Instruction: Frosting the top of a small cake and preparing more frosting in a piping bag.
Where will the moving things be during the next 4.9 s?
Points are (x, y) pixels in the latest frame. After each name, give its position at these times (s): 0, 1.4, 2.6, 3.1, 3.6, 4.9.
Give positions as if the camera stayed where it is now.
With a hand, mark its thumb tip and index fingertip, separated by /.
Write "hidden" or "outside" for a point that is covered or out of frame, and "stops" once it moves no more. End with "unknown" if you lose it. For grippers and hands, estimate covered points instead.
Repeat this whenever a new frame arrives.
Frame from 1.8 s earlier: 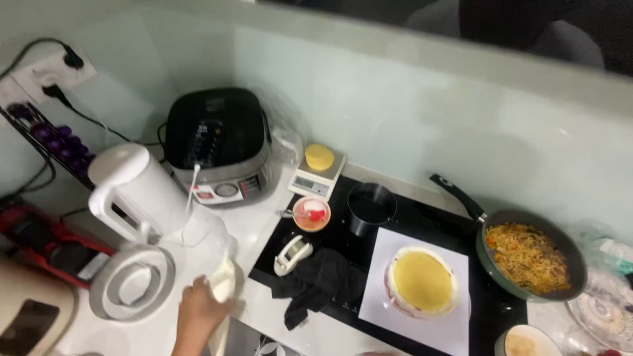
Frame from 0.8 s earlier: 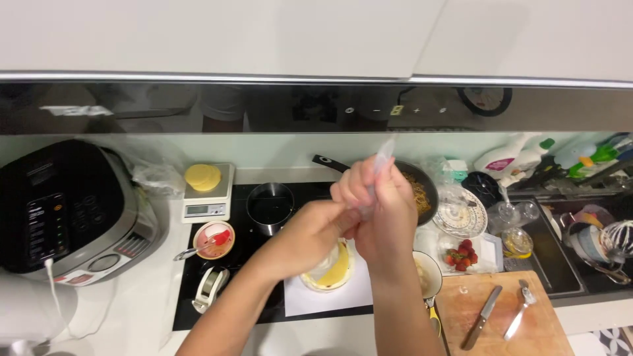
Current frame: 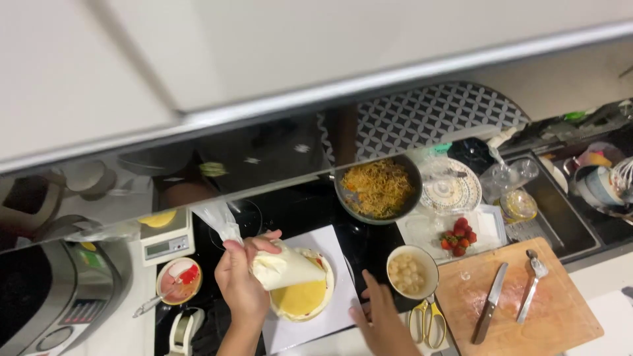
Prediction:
piping bag of white frosting: (272, 265) (280, 270) (274, 278) (276, 284) (279, 293) (281, 265)
small round cake on a white square board: (300, 289) (320, 276) (309, 284) (308, 281) (307, 279) (311, 275)
left hand: (228, 242)/(262, 252) (232, 263)/(256, 276) (226, 272)/(251, 284) (228, 280)/(253, 296) (233, 280)/(258, 296) (234, 260)/(256, 278)
right hand: (355, 303)/(366, 270) (337, 300)/(362, 264) (339, 288)/(342, 260) (340, 270)/(333, 254) (330, 245)/(325, 234) (341, 262)/(338, 248)

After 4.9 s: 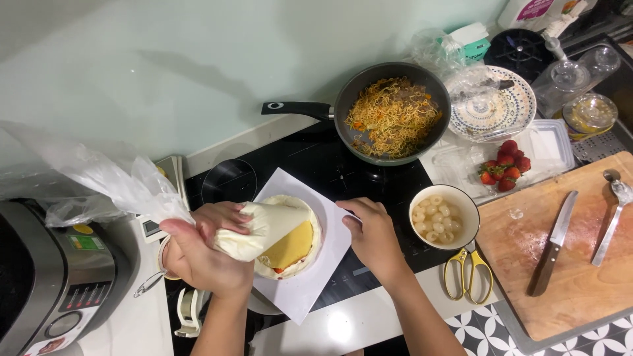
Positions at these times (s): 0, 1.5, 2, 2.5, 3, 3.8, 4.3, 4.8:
piping bag of white frosting: (242, 229) (241, 277) (229, 239) (227, 270) (224, 240) (222, 279) (204, 241) (223, 217)
small round cake on a white square board: (284, 239) (273, 240) (268, 237) (265, 228) (265, 240) (264, 235) (265, 243) (263, 241)
left hand: (159, 228)/(211, 248) (158, 286)/(213, 289) (142, 248)/(205, 260) (138, 260)/(193, 278) (135, 240)/(194, 254) (128, 282)/(189, 293) (100, 239)/(172, 244) (180, 181)/(197, 208)
right hand: (345, 218)/(339, 202) (310, 301)/(336, 238) (318, 271)/(326, 214) (324, 251)/(320, 201) (325, 244)/(310, 199) (326, 244)/(311, 199) (323, 270)/(318, 221) (330, 277)/(334, 223)

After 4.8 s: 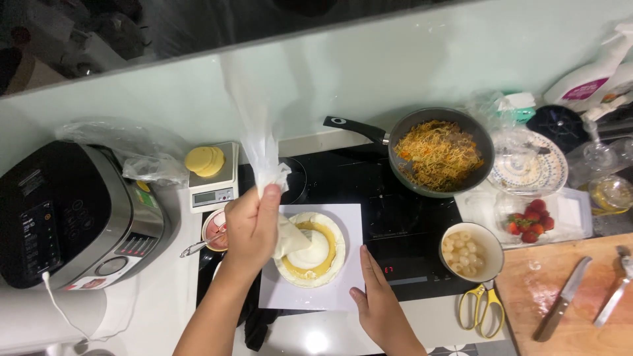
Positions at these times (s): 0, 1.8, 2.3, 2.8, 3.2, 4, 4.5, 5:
piping bag of white frosting: (279, 222) hidden hidden (170, 339) stops
small round cake on a white square board: (310, 249) hidden (300, 232) stops
icing spatula with wooden handle: hidden hidden hidden hidden (334, 354) (334, 354) outside outside
right hand: (352, 292)/(363, 247) (566, 231)/(564, 220) unknown

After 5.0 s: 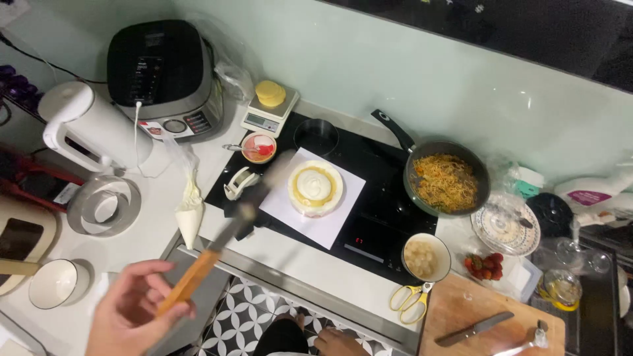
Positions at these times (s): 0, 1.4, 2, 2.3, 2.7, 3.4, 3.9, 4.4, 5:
small round cake on a white square board: (315, 187) (316, 186) (324, 186) (316, 189) (316, 192) (334, 190) (330, 194) (334, 201) (330, 193)
icing spatula with wooden handle: (220, 242) (300, 215) (316, 233) (306, 219) (304, 224) (309, 201) (315, 235) (315, 224) (306, 199)
left hand: (190, 301)/(181, 273) (296, 248)/(302, 219) (301, 250)/(314, 222) (291, 239)/(301, 209) (298, 249)/(305, 221) (297, 218)/(306, 194) (288, 241)/(314, 221) (292, 239)/(312, 214) (291, 218)/(304, 194)
right hand: (325, 352)/(327, 346) (339, 235)/(351, 190) (328, 241)/(348, 226) (319, 255)/(329, 241) (367, 195)/(371, 191) (356, 236)/(353, 238) (382, 188)/(381, 185) (377, 219)/(375, 219) (335, 249)/(332, 247)

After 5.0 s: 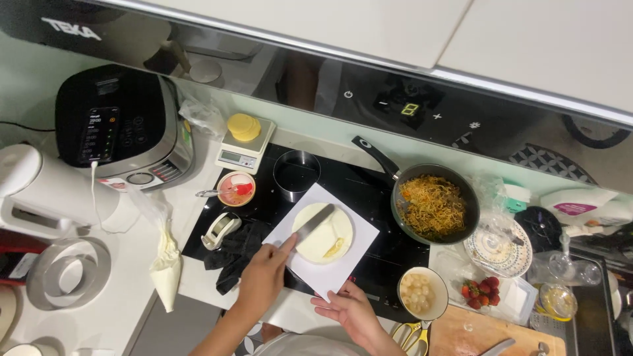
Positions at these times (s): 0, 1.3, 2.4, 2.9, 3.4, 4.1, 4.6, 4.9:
piping bag of white frosting: (165, 262) (165, 262) (165, 262) (165, 262) (165, 262) (168, 264) (247, 259) (309, 251)
icing spatula with wooden handle: (298, 235) (313, 257) (304, 265) (311, 237) (246, 220) (240, 187) stops
left hand: (283, 265)/(294, 239) (308, 294)/(316, 261) (278, 301)/(297, 261) (295, 274)/(304, 241) (252, 242)/(244, 221) (189, 278)/(162, 271) (284, 243)/(271, 201) (340, 188)/(344, 205)
right hand: (335, 290)/(332, 286) (340, 281)/(367, 241) (353, 273)/(354, 217) (337, 284)/(360, 258) (340, 287)/(361, 266) (363, 272)/(371, 265) (276, 293)/(278, 250) (334, 232)/(339, 173)

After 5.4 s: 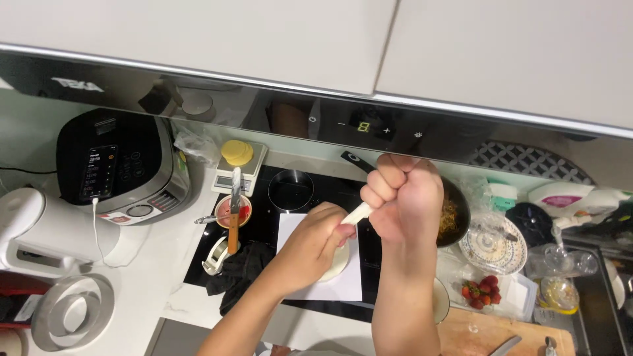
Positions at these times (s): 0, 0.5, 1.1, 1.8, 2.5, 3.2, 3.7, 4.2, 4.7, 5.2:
piping bag of white frosting: (346, 225) (307, 221) (182, 226) (177, 276) (175, 286) stops
small round cake on a white square board: (332, 255) (332, 255) (332, 255) (332, 255) (332, 255) (320, 245) (319, 241) (321, 237) stops
icing spatula with wooden handle: (234, 210) (234, 210) (234, 210) (234, 210) (243, 212) (306, 284) (299, 257) (310, 264) (314, 289) (300, 247)
left hand: (349, 226)/(343, 234) (294, 197)/(312, 214) (209, 222)/(192, 219) (204, 270)/(170, 276) (245, 225)/(241, 218) (276, 331)/(297, 288) (287, 295)/(294, 265) (297, 307)/(306, 276) (284, 326)/(304, 287) (287, 280)/(290, 254)
right hand: (402, 153)/(410, 171) (432, 185)/(424, 171) (421, 266)/(418, 250) (399, 265)/(403, 252) (366, 288)/(375, 256) (367, 272)/(335, 219) (342, 289)/(356, 245) (333, 291)/(350, 266) (363, 260)/(361, 225) (334, 291)/(345, 267)

